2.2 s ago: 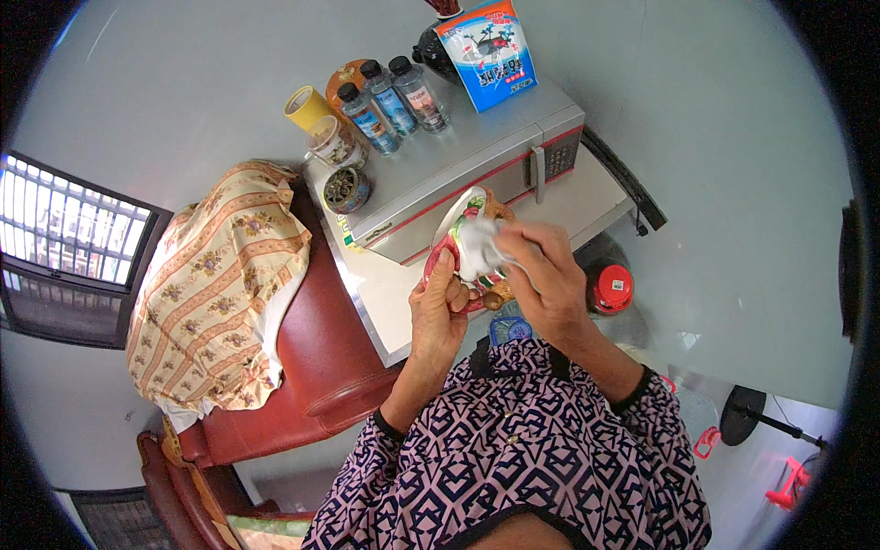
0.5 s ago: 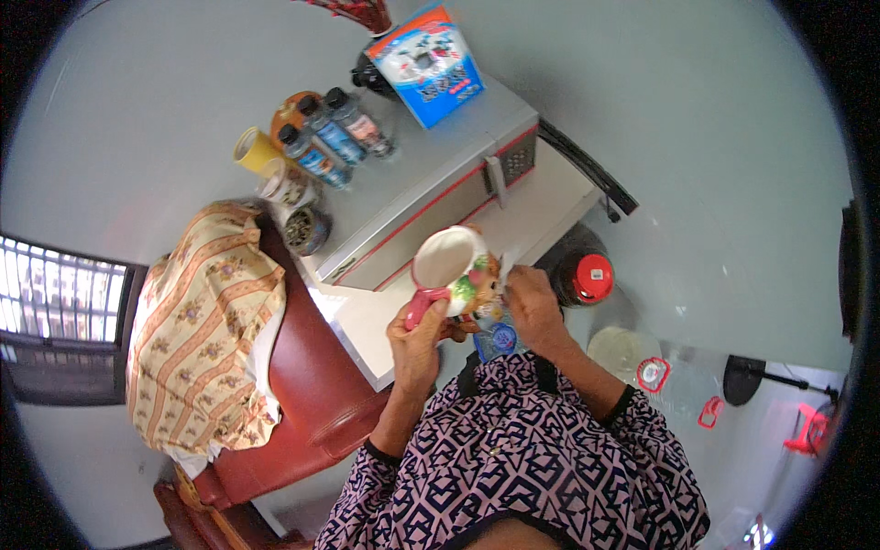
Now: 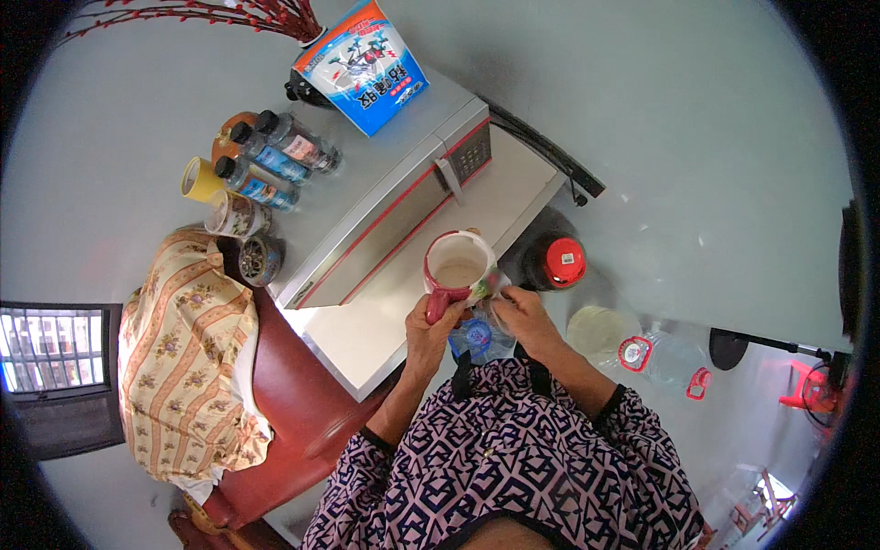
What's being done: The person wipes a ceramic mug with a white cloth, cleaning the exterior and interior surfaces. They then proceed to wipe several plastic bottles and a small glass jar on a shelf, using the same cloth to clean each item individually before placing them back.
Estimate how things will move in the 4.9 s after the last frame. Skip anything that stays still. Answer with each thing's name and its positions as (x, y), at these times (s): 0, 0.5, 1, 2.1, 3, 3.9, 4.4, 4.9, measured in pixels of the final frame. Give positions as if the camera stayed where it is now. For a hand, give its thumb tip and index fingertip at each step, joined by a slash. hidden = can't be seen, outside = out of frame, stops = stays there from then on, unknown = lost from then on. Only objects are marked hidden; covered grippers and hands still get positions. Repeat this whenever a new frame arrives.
ceramic bear mug with red handle: (459, 272) (510, 239) (512, 224) (490, 214) stops
white cloth: (498, 305) (532, 283) (524, 267) (536, 292) (524, 258) (334, 357) (359, 289) (357, 331)
clear bottle with pink label: (298, 143) (298, 143) (298, 143) (298, 143) (291, 218) (294, 341) (319, 438) (303, 437)
left hand: (463, 304)/(462, 296) (511, 282)/(501, 268) (504, 260)/(494, 254) (344, 212)/(310, 211) (355, 220)/(326, 217) (333, 320)/(354, 290) (353, 378)/(357, 329) (331, 390)/(330, 325)
right hand: (497, 298)/(496, 302) (527, 256)/(528, 260) (521, 245)/(534, 248) (541, 278)/(535, 285) (529, 256)/(522, 254) (369, 369)/(346, 354) (362, 312)/(345, 299) (375, 374)/(372, 331)

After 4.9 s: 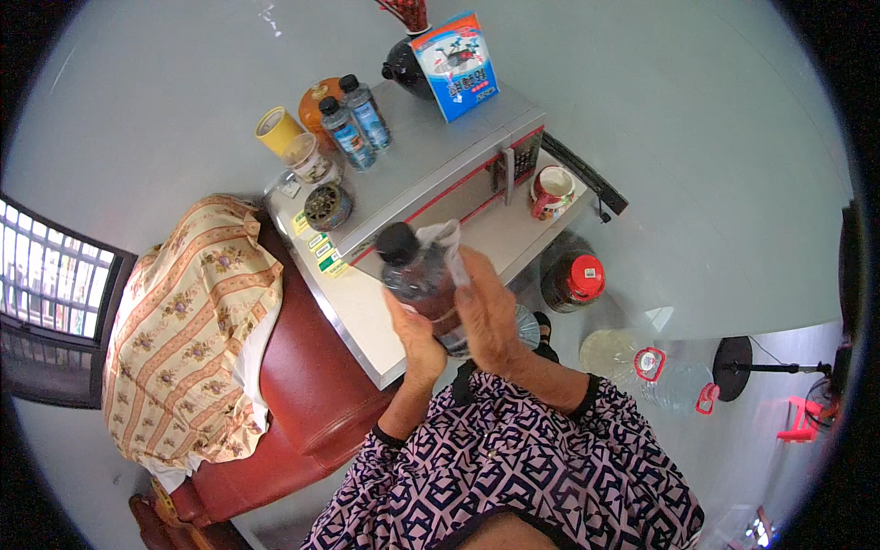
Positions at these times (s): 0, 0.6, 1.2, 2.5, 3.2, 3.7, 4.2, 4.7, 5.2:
white cloth: (445, 247) (435, 212) (426, 237) (484, 299) (447, 260) (447, 264) (406, 228) (412, 299) (459, 283)
clear bottle with pink label: (424, 285) (426, 248) (429, 294) (455, 308) (452, 295) (393, 262) (418, 278) (379, 257) (407, 275)
left hand: (400, 313)/(397, 265) (400, 274)/(425, 247) (442, 279)/(425, 249) (480, 326)/(450, 282) (477, 321)/(437, 280) (406, 263)/(403, 245) (400, 272)/(417, 251) (374, 269)/(381, 247) (414, 270)/(409, 248)
right hand: (455, 291)/(457, 252) (443, 246)/(441, 202) (454, 269)/(446, 235) (511, 303)/(503, 294) (472, 282)/(452, 254) (452, 298)/(448, 263) (430, 254)/(415, 210) (437, 323)/(419, 301) (469, 278)/(457, 263)

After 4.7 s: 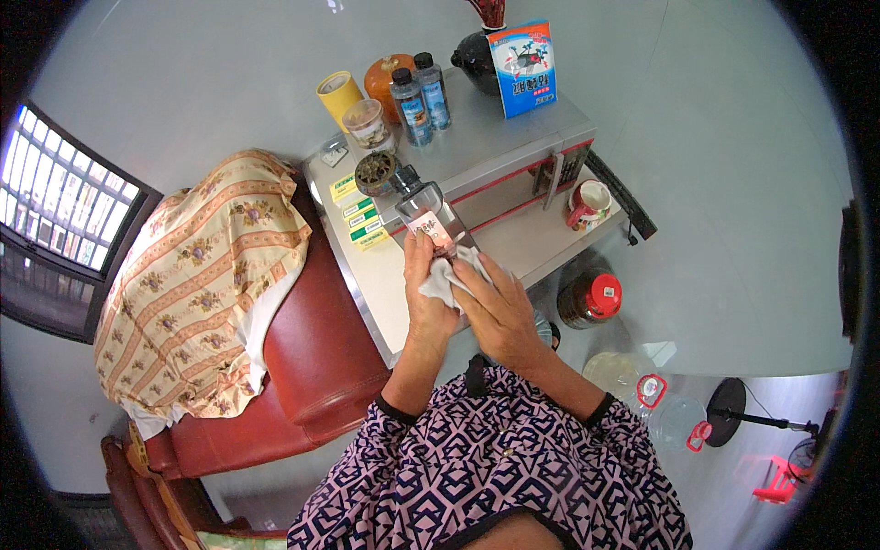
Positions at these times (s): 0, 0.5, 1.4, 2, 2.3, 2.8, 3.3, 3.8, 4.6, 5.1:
white cloth: (451, 276) (499, 271) (467, 265) (457, 316) (484, 260) (447, 212) (452, 274) (492, 213) (557, 222) (591, 212)
clear bottle with pink label: (432, 223) (460, 244) (451, 236) (404, 241) (408, 255) (458, 276) (448, 242) (482, 249) (568, 136) (581, 80)
left hand: (418, 238)/(428, 219) (460, 247)/(457, 225) (430, 242)/(454, 224) (424, 237)/(387, 226) (394, 240)/(397, 225) (421, 259)/(437, 239) (472, 262)/(449, 234) (505, 263)/(469, 231) (569, 174)/(547, 151) (580, 107)/(560, 88)
right hand: (471, 306)/(459, 279) (511, 266)/(500, 250) (474, 274)/(491, 223) (458, 304)/(442, 301) (465, 293)/(468, 266) (453, 208)/(443, 201) (456, 275)/(475, 224) (500, 237)/(495, 206) (558, 231)/(564, 194) (590, 216)/(591, 203)

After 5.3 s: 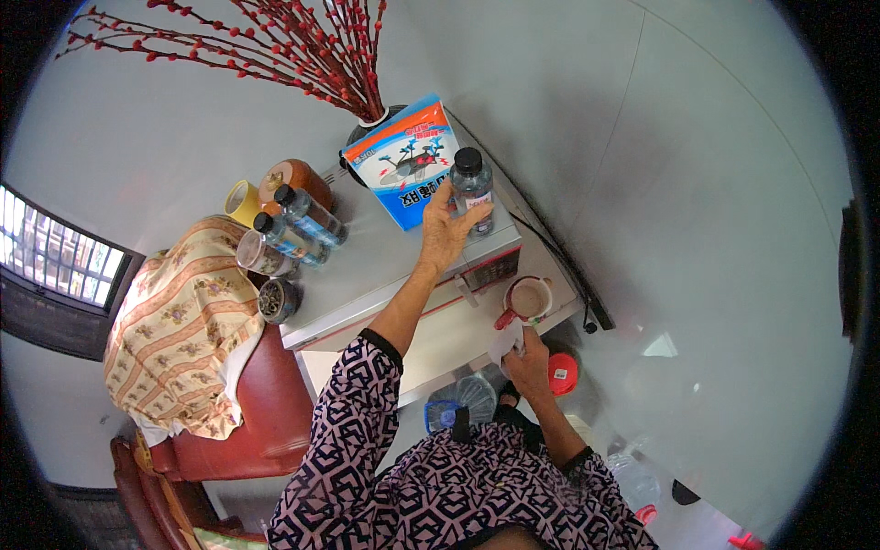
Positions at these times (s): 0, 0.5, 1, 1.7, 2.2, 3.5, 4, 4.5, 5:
white cloth: (505, 342) (510, 350) (499, 361) (484, 379) (331, 354) (311, 439) (284, 366) (322, 423) (313, 411)
clear bottle with blue label: (291, 239) (291, 239) (287, 239) (298, 275) (330, 387) (287, 390) (313, 407) (323, 435) (324, 433)
left hand: (491, 209)/(472, 177) (497, 218)/(458, 181) (315, 241)/(274, 244) (319, 274)/(290, 262) (343, 387)/(338, 354) (263, 381)/(308, 366) (286, 385)/(328, 361) (338, 431)/(340, 384) (347, 429)/(330, 385)
right hand: (506, 344)/(511, 329) (508, 353)/(509, 341) (496, 360)/(501, 352) (490, 370)/(494, 351) (335, 365)/(332, 339) (333, 447)/(303, 434) (298, 389)/(284, 352) (336, 428)/(306, 415) (329, 427)/(316, 403)

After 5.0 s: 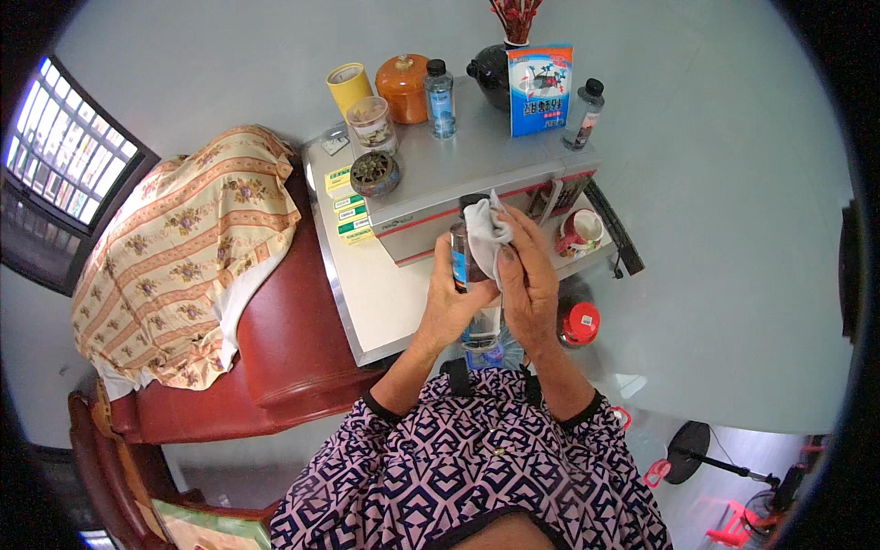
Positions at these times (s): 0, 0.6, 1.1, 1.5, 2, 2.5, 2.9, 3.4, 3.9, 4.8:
white cloth: (485, 236) (489, 273) (495, 242) (534, 289) (520, 267) (529, 262) (510, 245) (519, 289) (500, 290) (505, 260)
clear bottle with blue label: (476, 278) (469, 257) (482, 288) (493, 327) (489, 320) (497, 304) (486, 281) (470, 233) (456, 240) (484, 283)
left hand: (493, 280)/(470, 235) (467, 253)/(470, 231) (504, 295)/(482, 249) (501, 372)/(521, 297) (487, 334)/(510, 290) (511, 323)/(499, 251) (481, 267)/(480, 244) (436, 222)/(450, 210) (430, 231)/(468, 230) (486, 285)/(483, 250)
right hand: (501, 256)/(496, 223) (501, 286)/(505, 245) (509, 253)/(510, 238) (525, 303)/(519, 273) (508, 273)/(498, 259) (531, 264)/(516, 245) (516, 255)/(503, 243) (520, 291)/(514, 265) (511, 285)/(516, 263) (508, 257)/(503, 234)

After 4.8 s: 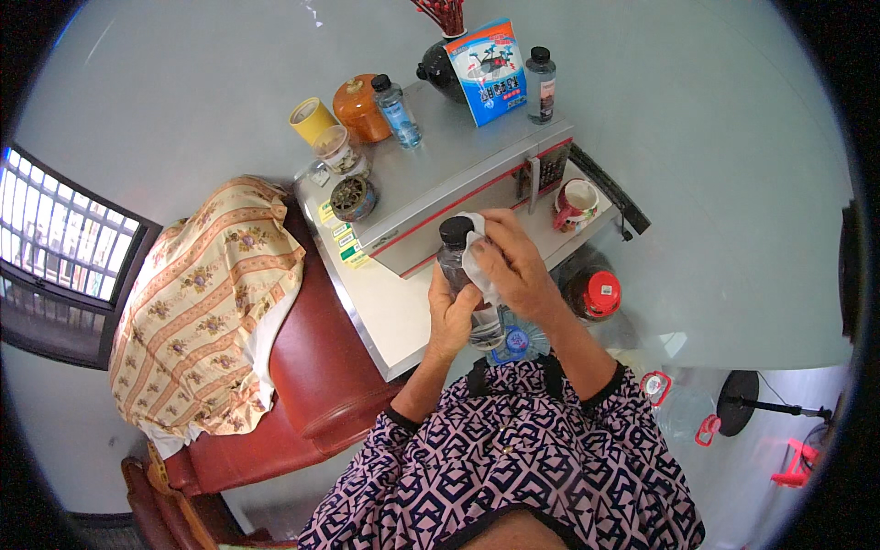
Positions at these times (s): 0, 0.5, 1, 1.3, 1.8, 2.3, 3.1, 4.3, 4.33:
white cloth: (477, 257) (505, 261) (516, 215) (483, 262) (451, 232) (443, 269) (489, 268) (570, 237) (570, 235)
clear bottle with blue label: (470, 282) (478, 289) (485, 292) (464, 292) (462, 287) (401, 229) (433, 217) (505, 108) (504, 108)
left hand: (471, 283)/(463, 251) (483, 297)/(481, 263) (488, 307)/(495, 275) (500, 309)/(481, 270) (460, 278)/(460, 250) (370, 240)/(401, 219) (464, 229)/(434, 201) (520, 120)/(487, 90) (519, 120)/(486, 90)
right hand: (479, 254)/(471, 232) (499, 240)/(488, 239) (509, 191)/(490, 194) (479, 241)/(472, 237) (456, 227)/(453, 209) (445, 288)/(451, 267) (477, 280)/(485, 245) (565, 231)/(554, 232) (566, 230)/(555, 230)

